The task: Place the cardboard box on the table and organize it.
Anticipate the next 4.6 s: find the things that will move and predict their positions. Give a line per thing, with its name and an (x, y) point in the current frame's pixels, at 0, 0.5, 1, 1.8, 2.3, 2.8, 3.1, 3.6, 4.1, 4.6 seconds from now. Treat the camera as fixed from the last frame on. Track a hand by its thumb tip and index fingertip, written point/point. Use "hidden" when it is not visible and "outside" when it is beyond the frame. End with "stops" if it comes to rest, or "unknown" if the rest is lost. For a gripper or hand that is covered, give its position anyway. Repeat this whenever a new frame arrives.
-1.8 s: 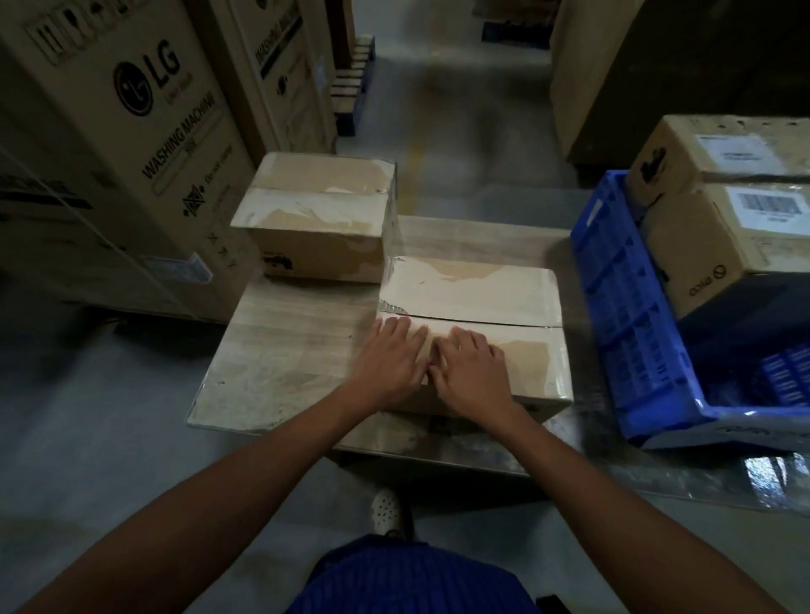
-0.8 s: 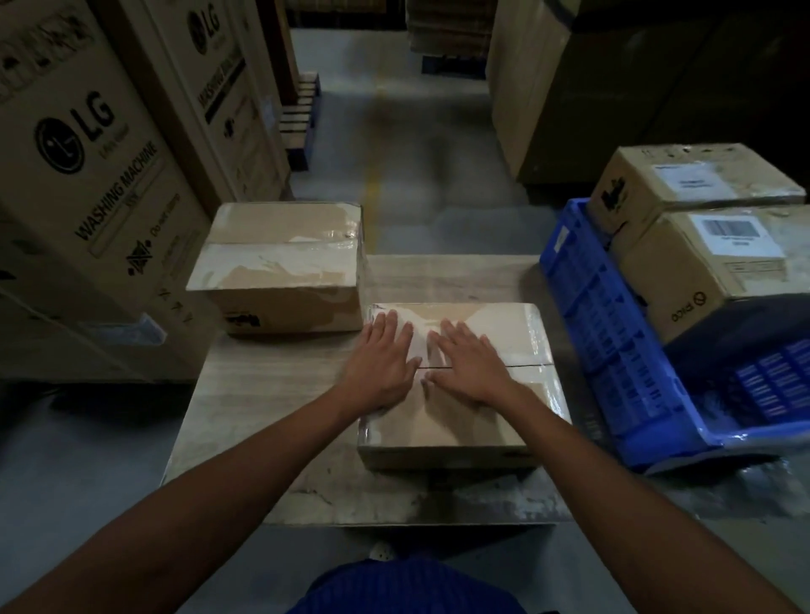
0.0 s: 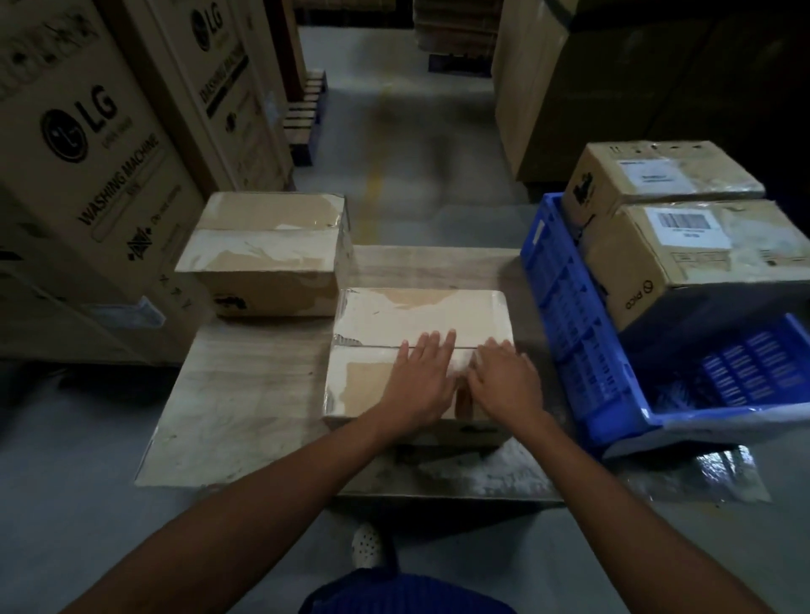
taped brown PICO cardboard box with white labels: (421, 362) (421, 362) (427, 362) (440, 367) (440, 358) (437, 361) (437, 361) (437, 361) (437, 361) (448, 350)
left hand: (455, 368)/(448, 333) (441, 380)/(430, 341) (359, 319)/(338, 311) (324, 356)/(324, 354) (383, 354)/(369, 330) (385, 333)/(373, 296) (397, 327)/(382, 294) (444, 332)/(447, 300) (459, 348)/(454, 316) (366, 280)/(338, 263)
right hand: (470, 365)/(479, 345) (465, 381)/(477, 349) (483, 341)/(507, 319) (513, 389)/(547, 349) (414, 362)/(416, 335) (392, 343)/(399, 309) (409, 335)/(407, 304) (455, 333)/(461, 299) (468, 354)/(473, 323) (522, 317)/(555, 289)

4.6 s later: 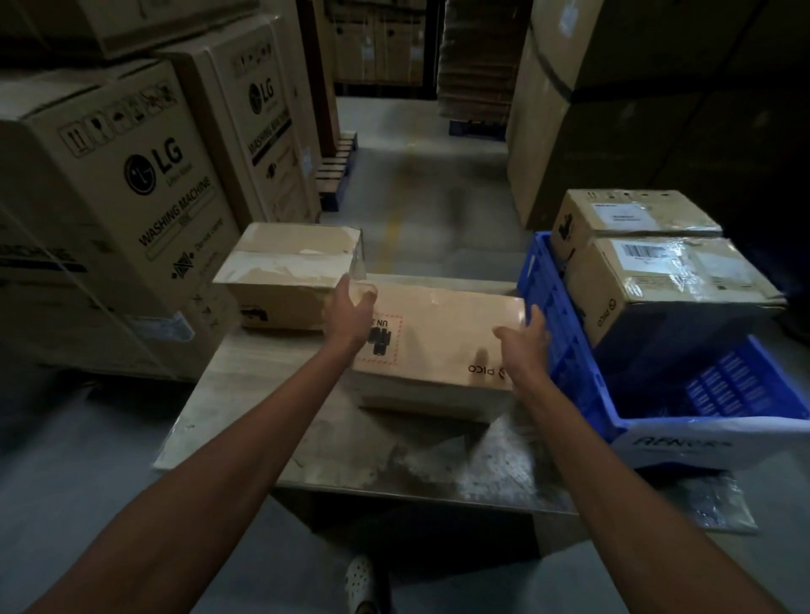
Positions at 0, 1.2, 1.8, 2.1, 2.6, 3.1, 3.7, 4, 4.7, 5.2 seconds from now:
taped brown PICO cardboard box with white labels: (434, 348) (429, 369) (424, 370) (424, 370) (424, 370) (427, 374) (400, 344) (399, 341) (401, 339) (398, 334)
left hand: (369, 286)/(348, 273) (383, 385)/(377, 356) (393, 359)/(384, 329) (419, 356)/(415, 322) (435, 378)/(429, 345) (406, 363)/(389, 342) (360, 303)/(378, 311) (367, 318)/(366, 305) (397, 329)/(391, 303) (399, 305)/(394, 280)
right hand: (499, 323)/(530, 303) (388, 390)/(396, 362) (383, 377)/(400, 342) (421, 355)/(440, 329) (446, 374)/(465, 347) (468, 379)/(496, 364) (424, 332)/(429, 333) (424, 332)/(424, 320) (407, 331)/(412, 321) (405, 306)/(412, 288)

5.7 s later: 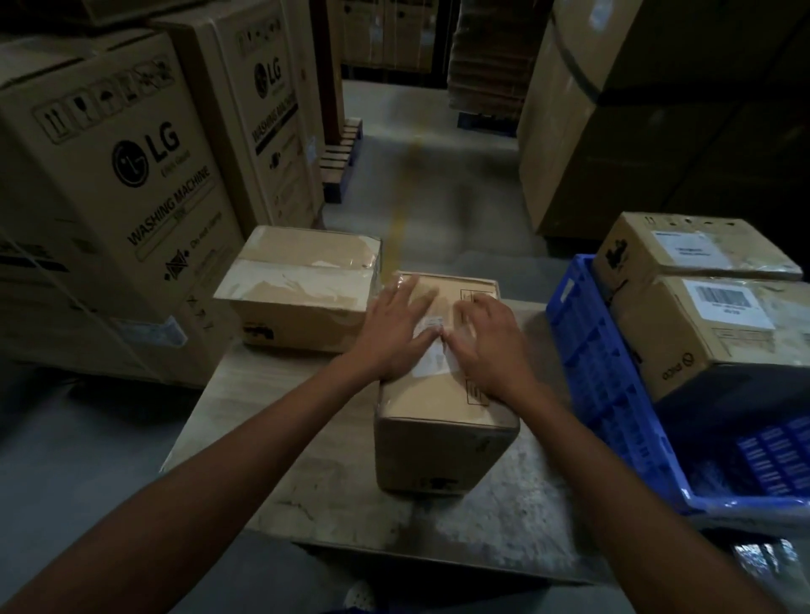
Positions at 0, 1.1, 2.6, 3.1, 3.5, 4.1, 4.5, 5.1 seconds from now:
taped brown PICO cardboard box with white labels: (443, 384) (446, 385) (450, 348) (452, 349) (450, 351) (511, 352) (523, 358) (499, 372)
left hand: (438, 319)/(431, 278) (384, 357)/(415, 372) (448, 348)/(446, 320) (450, 308)/(448, 284) (431, 297)/(428, 271) (485, 295)/(492, 291) (467, 329)/(447, 343) (469, 367)/(446, 339)
right hand: (449, 326)/(461, 296) (490, 386)/(475, 396) (458, 344)/(463, 324) (460, 315)/(471, 289) (456, 320)/(472, 295) (496, 324)/(527, 285) (542, 330)/(562, 294) (573, 361)/(563, 338)

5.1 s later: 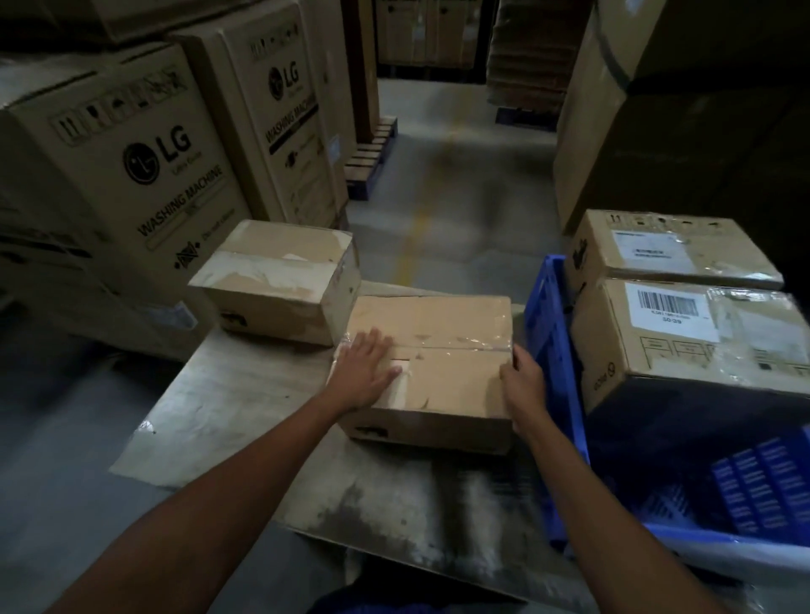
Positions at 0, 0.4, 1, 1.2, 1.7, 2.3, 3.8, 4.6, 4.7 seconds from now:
taped brown PICO cardboard box with white labels: (428, 370) (421, 342) (410, 299) (409, 297) (406, 297) stops
left hand: (399, 363)/(387, 334) (391, 335)/(390, 307) (382, 291)/(381, 267) (380, 287)/(381, 266) (378, 290)/(377, 268) (410, 276)/(415, 242) outside outside outside
right hand: (504, 363)/(501, 340) (456, 341)/(474, 315) (426, 296)/(446, 276) (425, 294)/(445, 274) (423, 294)/(441, 274) (425, 275)/(460, 247) unknown

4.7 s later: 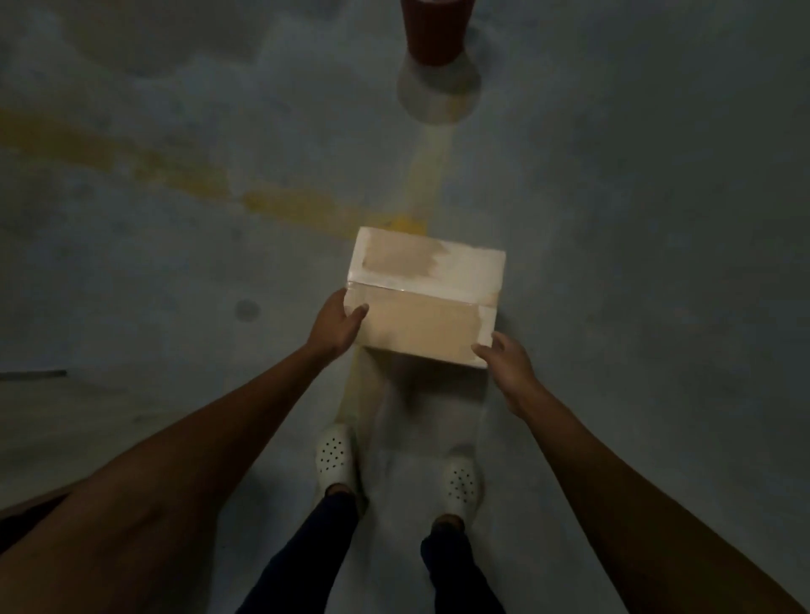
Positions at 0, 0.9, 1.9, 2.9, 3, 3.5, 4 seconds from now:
brown PICO cardboard box with pale torn top: (424, 297) (405, 341) hidden hidden hidden hidden hidden
left hand: (367, 303)/(357, 298) (283, 305)/(264, 268) unknown
right hand: (468, 341)/(480, 339) (492, 353)/(529, 303) unknown

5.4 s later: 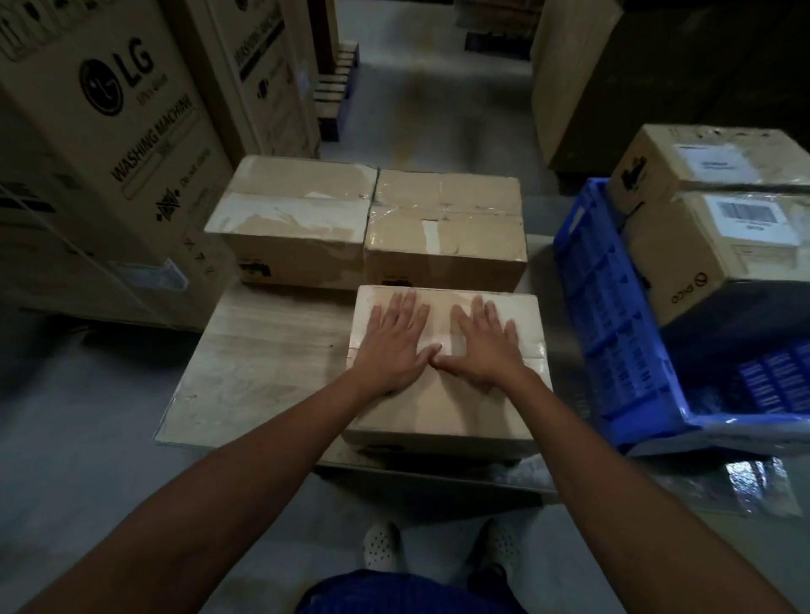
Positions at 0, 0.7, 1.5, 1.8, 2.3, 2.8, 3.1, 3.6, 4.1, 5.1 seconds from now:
left hand: (436, 342)/(424, 298) (470, 349)/(463, 310) (479, 376)/(481, 340) (488, 403)/(492, 371) (431, 408)/(421, 365) (378, 386)/(385, 363) (385, 377)/(383, 356) (381, 330)/(378, 299) (430, 336)/(423, 297) (382, 292)/(359, 288)
right hand: (430, 354)/(457, 302) (469, 352)/(499, 306) (487, 378)/(515, 345) (496, 398)/(508, 367) (449, 411)/(453, 376) (397, 393)/(399, 356) (391, 387)/(399, 360) (377, 342)/(391, 307) (431, 343)/(460, 299) (505, 320)/(537, 305)

